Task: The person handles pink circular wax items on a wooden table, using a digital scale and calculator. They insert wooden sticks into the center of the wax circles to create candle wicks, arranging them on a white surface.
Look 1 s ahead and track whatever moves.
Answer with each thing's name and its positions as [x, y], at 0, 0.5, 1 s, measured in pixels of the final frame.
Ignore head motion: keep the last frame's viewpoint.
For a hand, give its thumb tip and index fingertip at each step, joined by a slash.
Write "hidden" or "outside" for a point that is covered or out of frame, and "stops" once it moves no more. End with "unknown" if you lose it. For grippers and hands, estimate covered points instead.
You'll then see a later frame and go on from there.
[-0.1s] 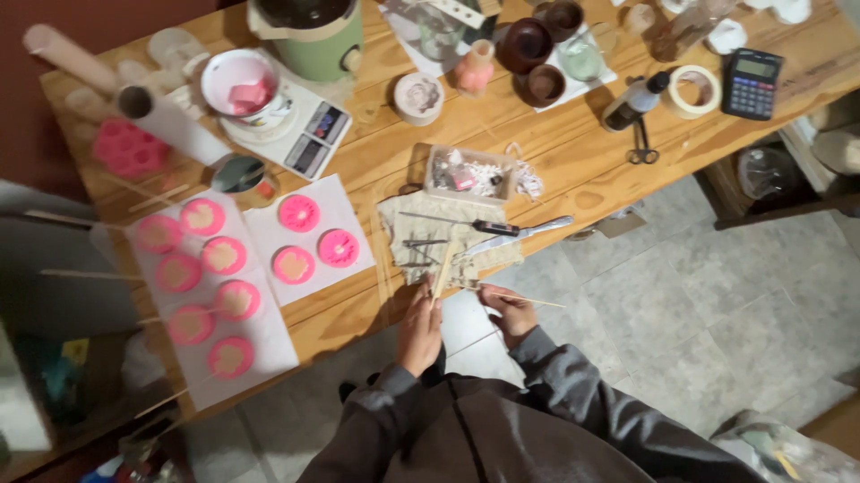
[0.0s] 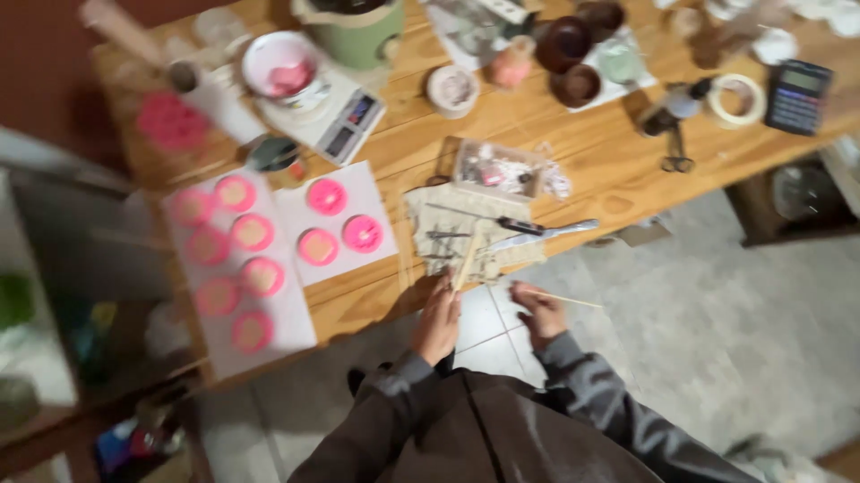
bunch of wooden sticks: [462, 272] [435, 329] [309, 468]
single thin wooden stick: [556, 298] [518, 326] outside
left hand: [461, 296]/[460, 296] [428, 351]/[443, 355] outside
right hand: [516, 290]/[517, 285] [521, 327]/[524, 339] outside

